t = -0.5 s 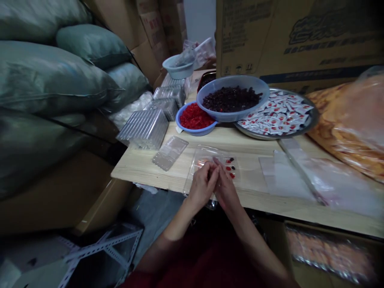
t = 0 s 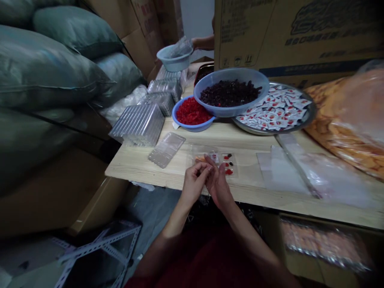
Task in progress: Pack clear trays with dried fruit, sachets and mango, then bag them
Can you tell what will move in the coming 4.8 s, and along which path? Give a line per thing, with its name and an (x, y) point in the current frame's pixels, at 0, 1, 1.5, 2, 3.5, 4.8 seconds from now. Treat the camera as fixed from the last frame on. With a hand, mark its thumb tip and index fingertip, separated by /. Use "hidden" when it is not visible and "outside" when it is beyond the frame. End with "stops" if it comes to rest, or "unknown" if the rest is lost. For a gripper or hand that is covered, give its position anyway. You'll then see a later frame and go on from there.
clear plastic tray lid: (204, 164) (205, 165) (204, 166) hidden (213, 162) (216, 169)
left hand: (212, 168)/(213, 171) (213, 170)/(213, 173) (214, 174)/(214, 175) (179, 151)/(180, 151) (198, 154)/(197, 148) (209, 175)/(208, 169)

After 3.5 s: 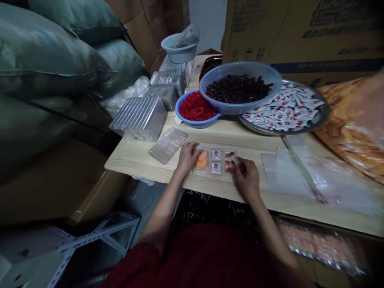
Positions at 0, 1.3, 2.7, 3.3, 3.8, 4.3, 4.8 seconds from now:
clear tray filled with mango, sachets and dried fruit: (215, 162) (220, 169) (230, 179) (238, 192) (247, 190) (250, 190) (257, 192)
clear plastic tray lid: (215, 161) (219, 168) (230, 178) (238, 191) (247, 189) (249, 189) (256, 191)
clear plastic packaging bag: hidden (278, 171) (275, 172) (274, 177) (276, 176) (278, 182) (269, 187)
left hand: (201, 152)/(199, 146) (211, 174)/(210, 167) (226, 189)/(222, 180) (235, 201)/(231, 196) (245, 195)/(240, 190) (244, 196)/(242, 190) (256, 203)/(251, 196)
right hand: (236, 166)/(237, 158) (263, 188)/(269, 183) (266, 182)/(268, 186) (263, 187)/(260, 189) (264, 192)/(267, 190) (273, 209)/(268, 209) (254, 188)/(250, 191)

